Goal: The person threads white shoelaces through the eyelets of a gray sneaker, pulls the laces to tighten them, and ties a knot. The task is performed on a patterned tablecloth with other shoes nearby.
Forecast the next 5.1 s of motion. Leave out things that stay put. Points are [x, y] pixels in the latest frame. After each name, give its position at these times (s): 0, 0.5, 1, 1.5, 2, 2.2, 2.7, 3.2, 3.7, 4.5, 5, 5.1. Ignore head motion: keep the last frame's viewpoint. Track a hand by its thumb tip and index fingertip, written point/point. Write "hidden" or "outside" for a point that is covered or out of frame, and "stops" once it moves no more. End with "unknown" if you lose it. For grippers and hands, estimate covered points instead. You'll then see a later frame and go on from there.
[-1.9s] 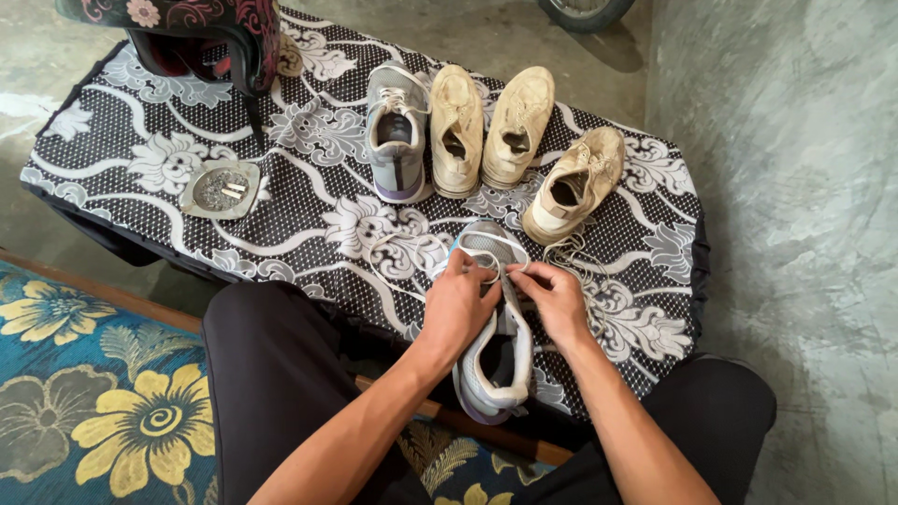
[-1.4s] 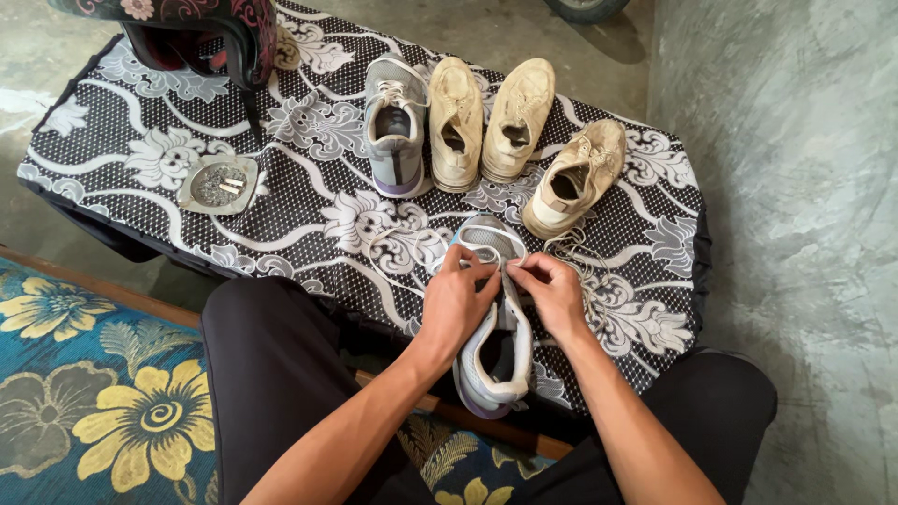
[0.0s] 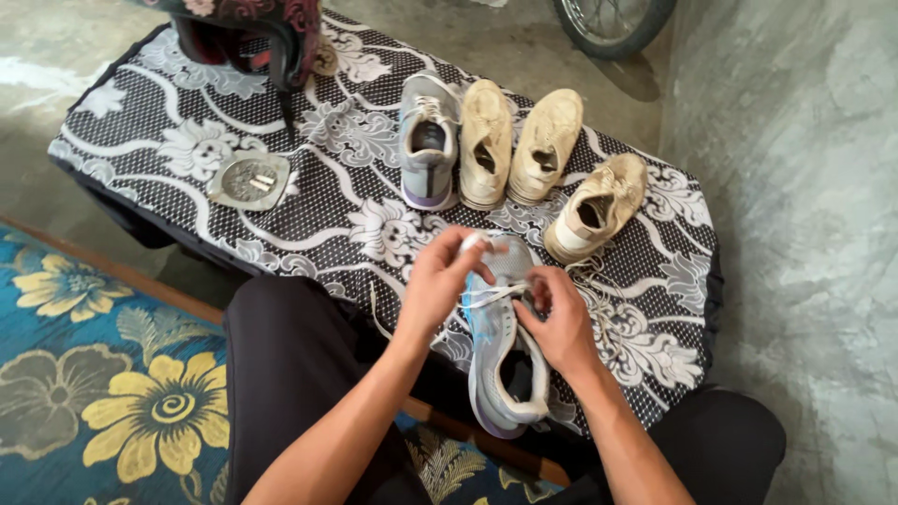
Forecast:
white shoelace: [488, 285] [472, 278] [518, 275] [571, 292] [610, 307] [589, 250] [505, 269] [544, 238] [499, 274] stops
left hand: [485, 242]/[492, 245] [445, 249]/[450, 254] [486, 252]/[501, 267] [493, 276]/[504, 288] [510, 283]/[517, 283] [498, 259]/[511, 270] [488, 257]/[526, 251] [431, 218]/[460, 238] [481, 258]/[489, 282] [498, 295]/[502, 281] [490, 286]/[489, 277] [490, 287]/[490, 277]
right hand: [515, 305]/[526, 279] [514, 302]/[516, 289] [544, 285]/[538, 286] [616, 257]/[599, 276] [670, 259]/[659, 314] [665, 233]/[662, 228] [477, 319]/[474, 311] [628, 248]/[615, 265] [505, 269]/[499, 283] [508, 240]/[499, 257] [511, 287]/[518, 284] [509, 298]/[517, 292]

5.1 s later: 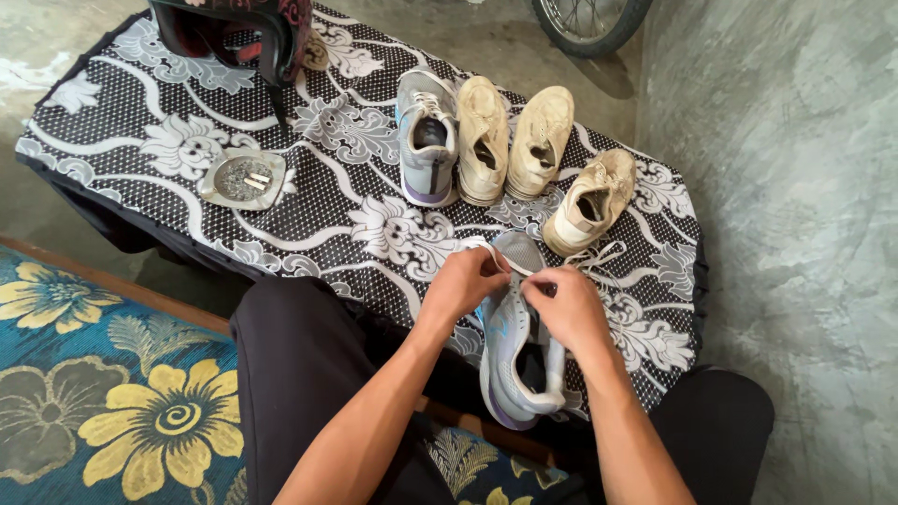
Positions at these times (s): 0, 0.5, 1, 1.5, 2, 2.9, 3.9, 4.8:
white shoelace: [511, 269] [507, 266] [515, 268] [517, 268] [537, 295] [567, 267] [485, 270] [551, 264]
left hand: [505, 279]/[504, 269] [507, 284]/[503, 275] [509, 286]/[507, 276] [512, 284]/[512, 266] [503, 279]/[498, 248] [552, 323]/[547, 327] [430, 214]/[444, 213] [503, 286]/[500, 259]
right hand: [524, 289]/[530, 283] [518, 296]/[523, 284] [521, 293]/[522, 283] [526, 293]/[530, 291] [608, 362]/[610, 371] [642, 211]/[630, 217] [518, 280]/[518, 267] [589, 233]/[584, 255]

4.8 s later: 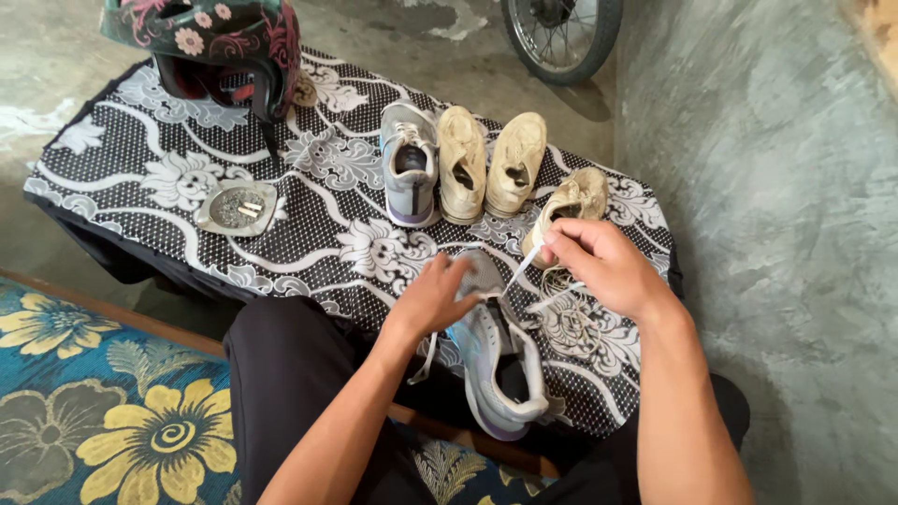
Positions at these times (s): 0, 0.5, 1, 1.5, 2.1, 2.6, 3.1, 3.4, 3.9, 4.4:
white shoelace: [516, 274] [558, 250] [614, 153] [623, 121] [487, 272] [479, 287] [481, 282] [480, 283] [491, 289] [492, 284]
left hand: [479, 298]/[476, 272] [480, 243]/[473, 234] outside outside [473, 161]/[475, 178] [464, 248]/[463, 258] [473, 262]/[471, 269] [472, 261]/[471, 269] [480, 279]/[487, 269] [482, 284]/[481, 276]
right hand: [548, 243]/[546, 264] [608, 196]/[604, 215] outside outside [512, 281]/[510, 275] [504, 291]/[504, 284] [498, 276]/[501, 268] [487, 272]/[489, 268] [505, 291]/[504, 286] [500, 299]/[499, 280]

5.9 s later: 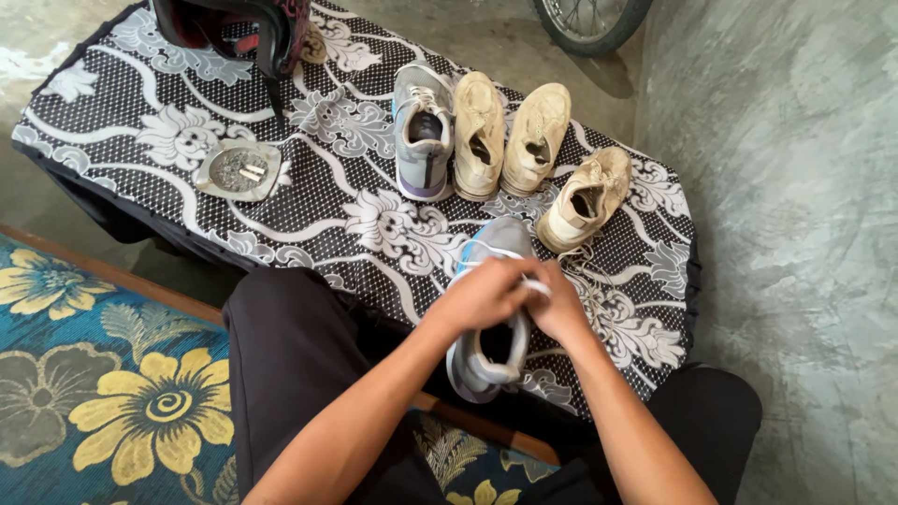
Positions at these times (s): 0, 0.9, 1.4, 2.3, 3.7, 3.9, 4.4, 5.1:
gray sneaker: [490, 316] [496, 313] [501, 317] [516, 312] [516, 312] [516, 312] [506, 304] [500, 306]
white shoelace: [514, 274] [482, 259] [549, 244] [623, 123] [541, 208] [493, 239] [502, 242] [510, 253]
left hand: [533, 290]/[545, 282] [469, 220]/[478, 207] [492, 262]/[482, 253] outside [559, 64]/[561, 110] [491, 114]/[505, 153] [502, 216]/[510, 231] [506, 251]/[499, 257]
right hand: [525, 292]/[534, 268] [511, 277]/[509, 271] [648, 176]/[636, 201] outside [534, 235]/[529, 234] [527, 260]/[528, 255] [512, 266]/[510, 262] [516, 259]/[519, 248]

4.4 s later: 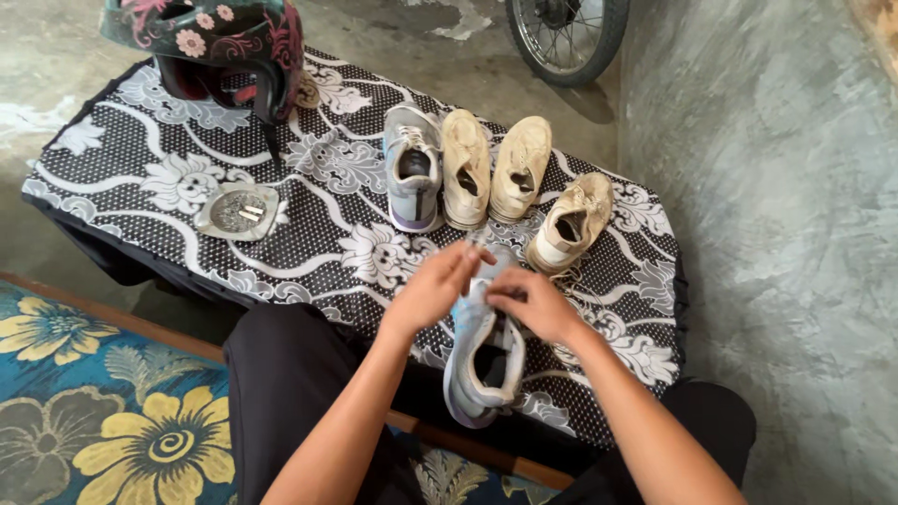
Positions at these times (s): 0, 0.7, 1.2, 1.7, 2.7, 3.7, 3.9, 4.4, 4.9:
white shoelace: [480, 275] [491, 284] [496, 289] [489, 291] [484, 300] [493, 299] [510, 288] [563, 268] [512, 278]
left hand: [476, 252]/[486, 265] [486, 284]/[481, 288] [486, 283]/[480, 290] [484, 281]/[479, 289] [483, 259]/[484, 271] [485, 305]/[475, 293] [480, 292]/[469, 289] [441, 241]/[429, 227] [530, 300]/[527, 302]
right hand: [493, 297]/[491, 294] [497, 290]/[499, 279] [510, 285]/[512, 281] [493, 305]/[496, 296] [515, 287]/[508, 299] [499, 319]/[503, 324] [553, 273]/[539, 277] [736, 131]/[722, 162] [513, 220]/[502, 237]

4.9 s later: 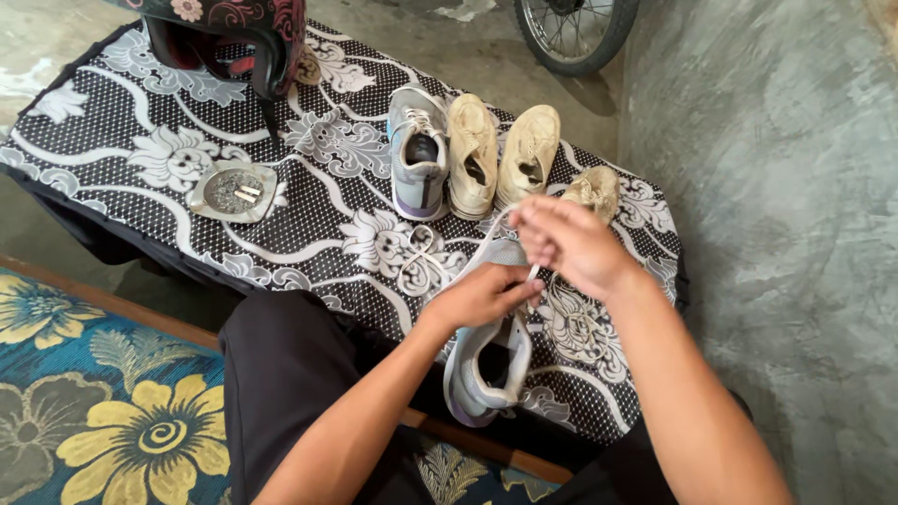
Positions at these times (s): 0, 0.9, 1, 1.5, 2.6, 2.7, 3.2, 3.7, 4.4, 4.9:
white shoelace: [526, 267] [511, 280] [507, 284] [500, 284] [499, 275] [498, 273] [494, 271] [496, 278] [501, 276] [501, 273]
left hand: [541, 290]/[536, 292] [493, 323]/[475, 295] [494, 326]/[473, 298] [494, 328]/[498, 269] [485, 295]/[495, 270] [486, 295]/[494, 269] [490, 290]/[490, 272] [496, 294]/[491, 287] [486, 293]/[479, 288] [495, 288]/[474, 283]
right hand: [533, 207]/[520, 224] [527, 246]/[522, 247] [508, 271]/[508, 272] [509, 279]/[507, 271] [502, 292]/[498, 283] [501, 294]/[498, 287] [495, 298]/[491, 285] [500, 297]/[506, 269] [501, 310]/[501, 294] [497, 298]/[500, 288]

